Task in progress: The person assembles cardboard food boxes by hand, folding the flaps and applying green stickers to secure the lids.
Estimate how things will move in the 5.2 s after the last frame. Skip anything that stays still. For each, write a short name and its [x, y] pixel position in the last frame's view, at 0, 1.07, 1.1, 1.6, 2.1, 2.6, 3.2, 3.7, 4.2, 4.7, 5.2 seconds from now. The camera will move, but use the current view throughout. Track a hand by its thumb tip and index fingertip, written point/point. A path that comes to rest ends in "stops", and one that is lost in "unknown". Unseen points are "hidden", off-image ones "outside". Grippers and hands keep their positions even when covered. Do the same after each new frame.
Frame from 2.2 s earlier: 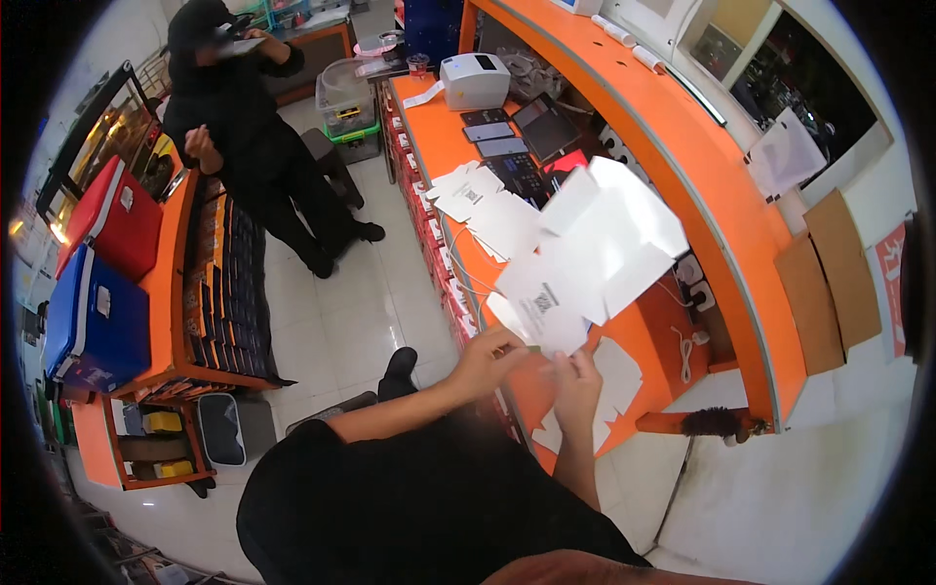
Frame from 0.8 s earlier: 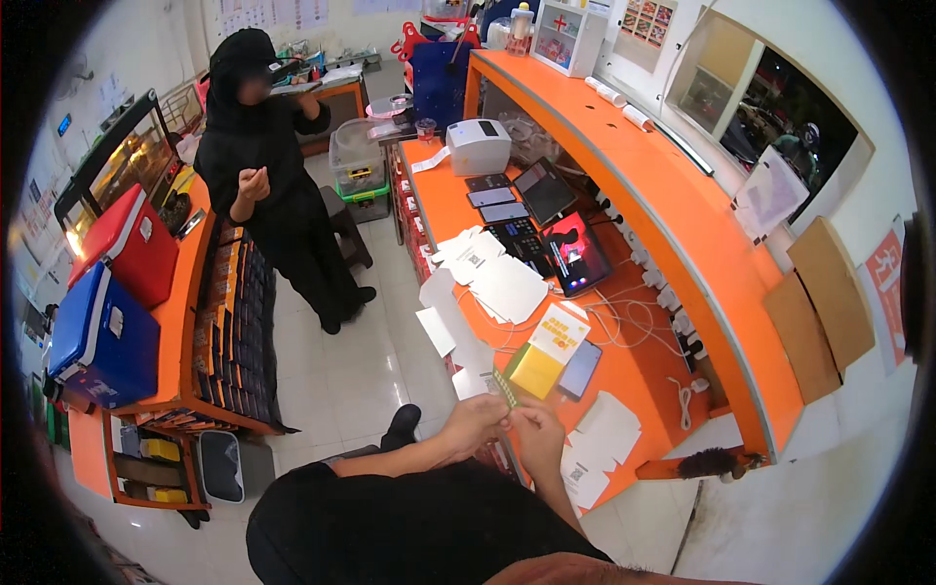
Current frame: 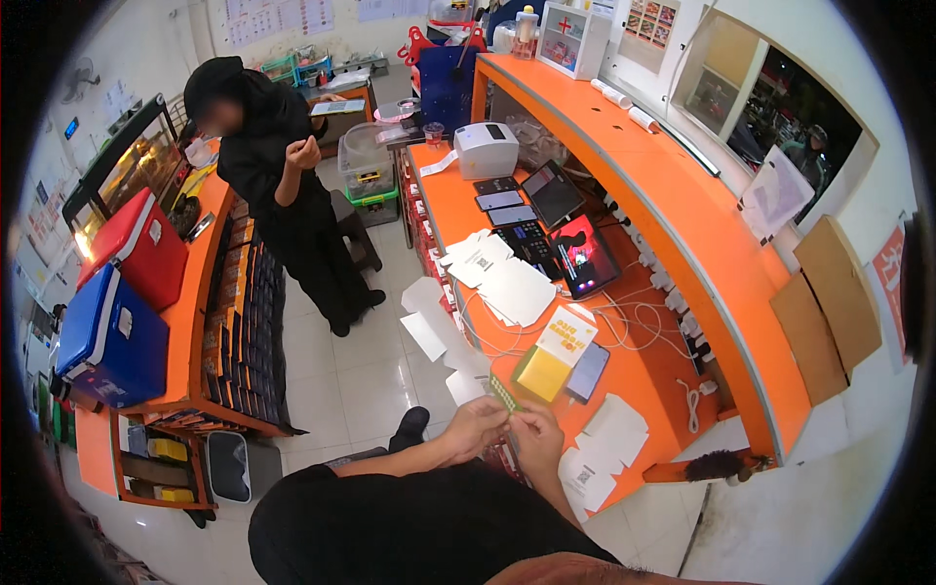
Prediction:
white, yellow and orange cardboard food box: [459, 351] [519, 336] [528, 345] [535, 367] [502, 379] [495, 391] [513, 397] [501, 403] [513, 405] [506, 398] [516, 382]
left hand: [502, 409]/[505, 405] [508, 414]/[511, 405] [508, 416]/[512, 406] [510, 422]/[514, 405] [511, 411]/[507, 409] [511, 406]/[511, 410] [519, 414]/[520, 417] [513, 420]/[511, 420] [523, 429]/[523, 429] [511, 423]/[513, 416] [521, 411]/[523, 404]
right hand: [513, 417]/[512, 412] [526, 406]/[541, 384] [534, 401]/[550, 379] [552, 400]/[552, 392] [543, 406]/[542, 401] [521, 415]/[524, 414] [537, 414]/[533, 412] [521, 421]/[521, 420] [536, 424]/[538, 425] [524, 428]/[522, 426] [534, 419]/[535, 414]

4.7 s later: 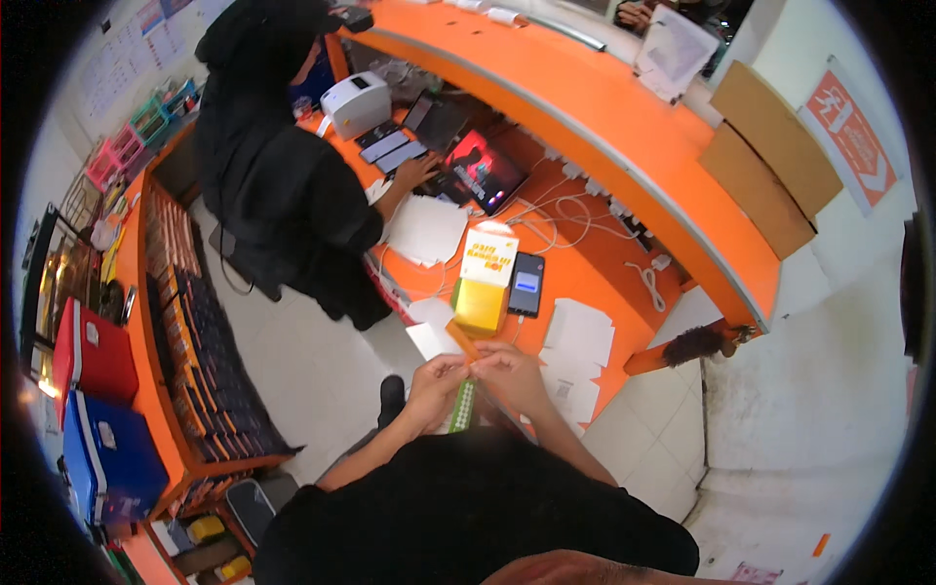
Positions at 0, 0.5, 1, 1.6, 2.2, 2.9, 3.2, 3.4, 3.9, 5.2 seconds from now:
white, yellow and orange cardboard food box: [448, 342] [449, 324] [462, 332] [460, 345] [466, 335] [468, 332] [465, 337] [441, 313] [438, 311] [453, 327]
left hand: [463, 366]/[464, 358] [466, 351]/[466, 343] [473, 348]/[472, 335] [450, 312]/[455, 308] [473, 331]/[465, 328] [472, 317]/[462, 316] [471, 316]/[463, 312] [468, 324]/[467, 319] [469, 330]/[466, 322] [459, 372]/[462, 359]
right hand: [476, 366]/[474, 365] [481, 356]/[481, 350] [478, 353]/[481, 325] [482, 341]/[477, 325] [487, 327]/[487, 317] [492, 314]/[492, 308] [486, 322]/[488, 314] [483, 329]/[485, 320] [477, 331]/[483, 324] [505, 340]/[498, 340]

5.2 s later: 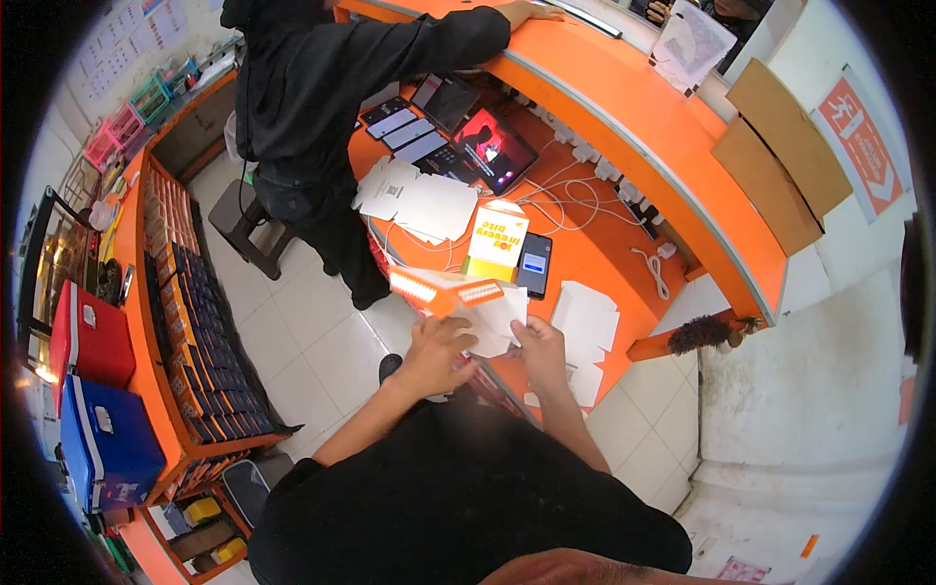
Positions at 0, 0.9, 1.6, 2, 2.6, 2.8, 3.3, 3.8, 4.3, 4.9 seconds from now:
white, yellow and orange cardboard food box: [462, 304] [444, 285] [414, 299] [425, 290] [427, 298] [420, 298] [421, 326] [426, 325] [422, 331] [425, 319]
left hand: [467, 350]/[471, 337] [473, 327]/[475, 325] [459, 326]/[460, 320] [462, 324]/[463, 318] [477, 344]/[476, 311] [472, 333]/[468, 308] [459, 322]/[453, 308] [464, 320]/[459, 306] [429, 320]/[441, 308] [462, 326]/[452, 304]
right hand: [514, 320]/[507, 319] [493, 323]/[491, 321] [476, 335]/[476, 327] [478, 330]/[481, 326] [478, 321]/[485, 285] [473, 327]/[476, 293] [480, 314]/[482, 302] stops

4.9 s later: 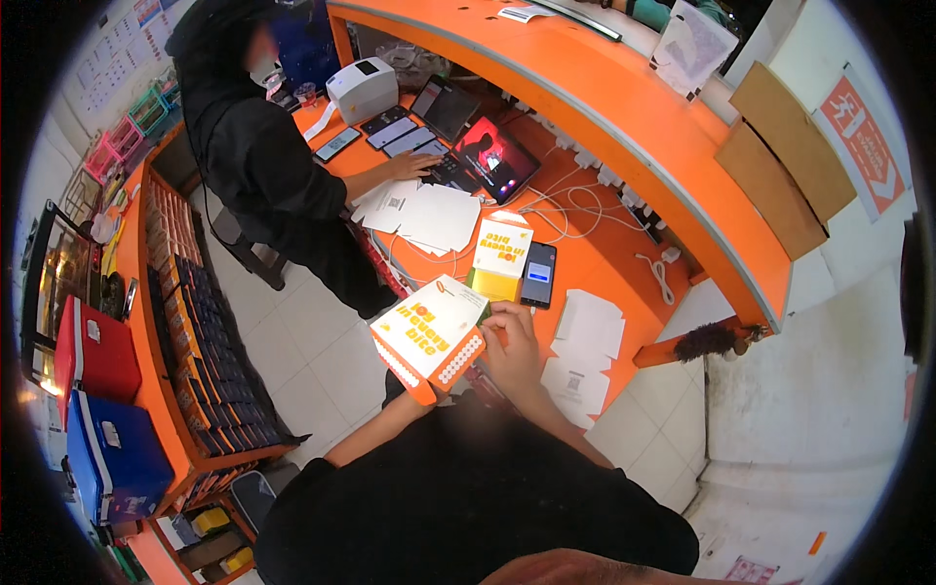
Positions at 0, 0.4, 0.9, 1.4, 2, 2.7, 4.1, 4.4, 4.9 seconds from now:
white, yellow and orange cardboard food box: [431, 333] [430, 324] [462, 339] [459, 336] [466, 334] [452, 331] [419, 353] [434, 349] [457, 340]
left hand: [468, 339]/[458, 317] [467, 343]/[460, 320] [463, 320]/[461, 304] [466, 304]/[461, 297] [472, 308]/[471, 306] [461, 312]/[464, 302] [396, 330]/[395, 328] [393, 321]/[403, 317] [437, 319]/[442, 306]
right hand: [486, 327]/[488, 321] [469, 351]/[473, 313] [489, 320]/[487, 298] [486, 312]/[489, 301] [493, 310]/[490, 305] [475, 326]/[481, 314] [529, 290]/[546, 274] [483, 324]/[481, 310] [475, 332]/[468, 331]

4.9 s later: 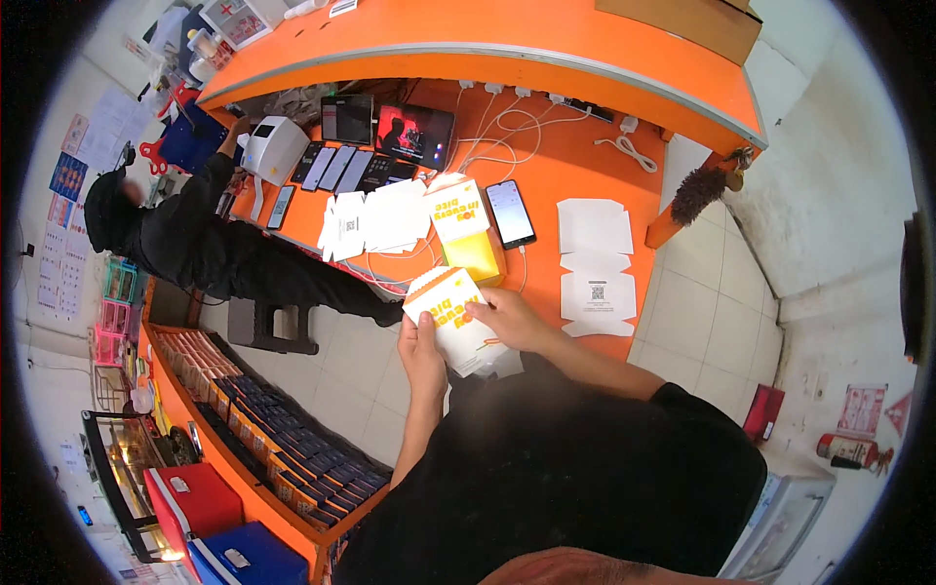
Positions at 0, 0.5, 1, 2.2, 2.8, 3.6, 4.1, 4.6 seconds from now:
white, yellow and orange cardboard food box: [456, 319] [453, 335] [449, 325] [467, 322] [460, 231] [474, 239] [467, 230] [458, 234]
stack of open yellow and white food boxes: [465, 231] [465, 231] [465, 231] [465, 231] [475, 239] [484, 247] hidden hidden
left hand: [427, 310]/[427, 295] [415, 316]/[422, 304] [419, 312]/[421, 298] [466, 316]/[441, 292] [460, 241]/[434, 228] [467, 235]/[447, 223] [467, 245]/[440, 225] [465, 281]/[444, 258]
right hand: [467, 303]/[463, 305] [462, 302]/[458, 307] [461, 301]/[453, 306] [493, 266]/[477, 263] [463, 240]/[474, 213] [440, 211]/[456, 204] [613, 275]/[639, 261] [622, 292]/[630, 276]

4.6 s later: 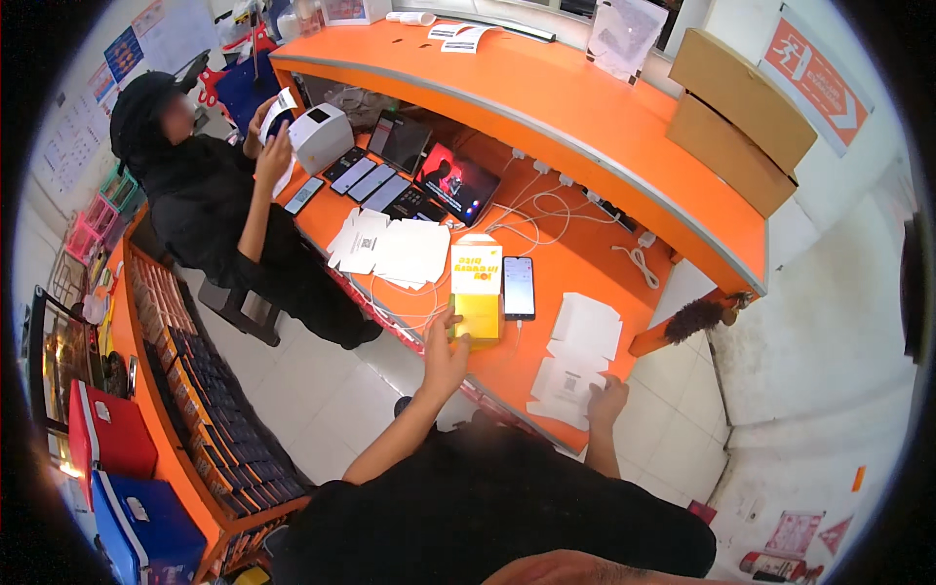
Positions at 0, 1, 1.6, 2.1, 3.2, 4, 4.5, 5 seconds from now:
flat white box blank with QR code and green flap: [576, 358] [531, 277] [399, 294] [333, 325] [305, 347] [396, 291] [382, 294] [389, 288]
left hand: [461, 334]/[450, 307] [509, 382]/[515, 348] [485, 348]/[482, 347] [459, 346]/[461, 347] [460, 349]/[462, 339] [450, 356]/[449, 347] [451, 363]/[450, 351] [457, 366]/[455, 352]
right hand: [594, 385]/[605, 373] [538, 340]/[530, 333] [500, 350]/[500, 339] [476, 339]/[472, 336] [473, 350]/[472, 348] [465, 352]/[464, 351] [463, 364]/[464, 358] [473, 356]/[471, 351]

